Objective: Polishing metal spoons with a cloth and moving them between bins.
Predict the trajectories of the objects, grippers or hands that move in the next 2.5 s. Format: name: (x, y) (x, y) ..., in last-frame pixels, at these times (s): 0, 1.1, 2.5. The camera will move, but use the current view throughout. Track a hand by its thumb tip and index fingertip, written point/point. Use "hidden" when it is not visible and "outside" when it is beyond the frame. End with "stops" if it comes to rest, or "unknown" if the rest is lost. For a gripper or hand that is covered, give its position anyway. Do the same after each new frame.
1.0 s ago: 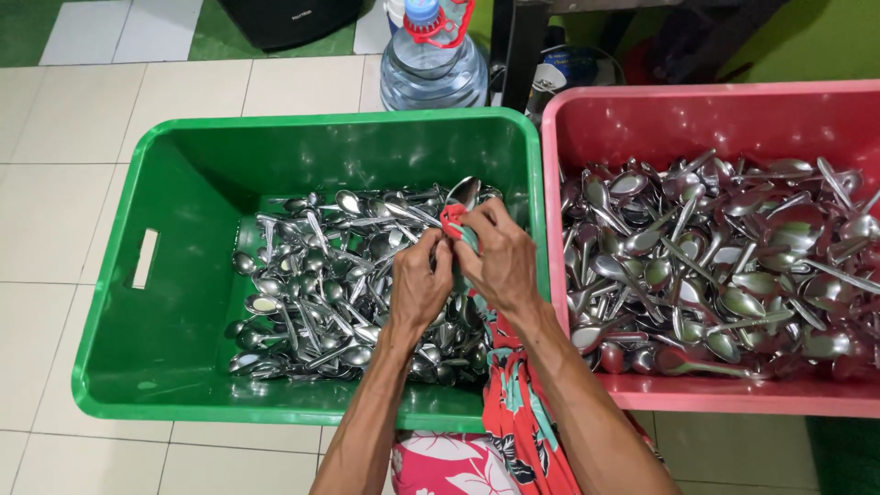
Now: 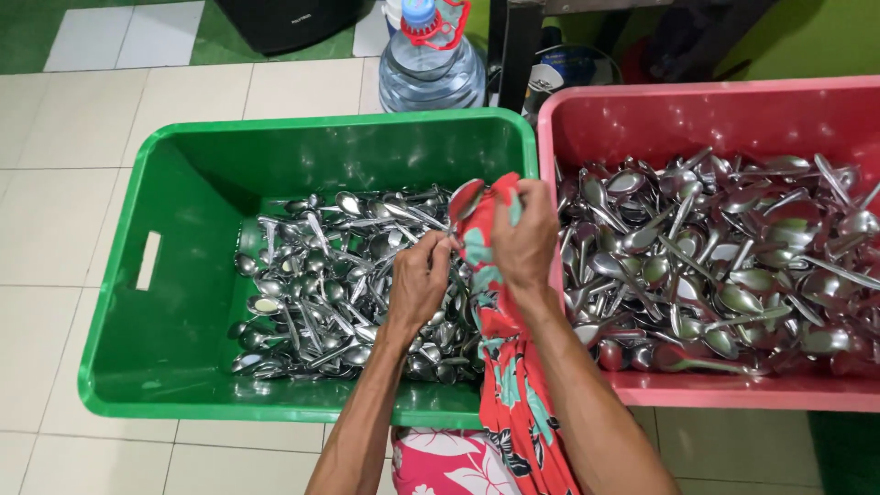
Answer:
metal spoon: (461, 209) (461, 222) (459, 232)
red floral cloth: (506, 337) (507, 356) (508, 363)
right hand: (504, 198)/(509, 190) (470, 221)/(467, 214) (466, 226)/(458, 212)

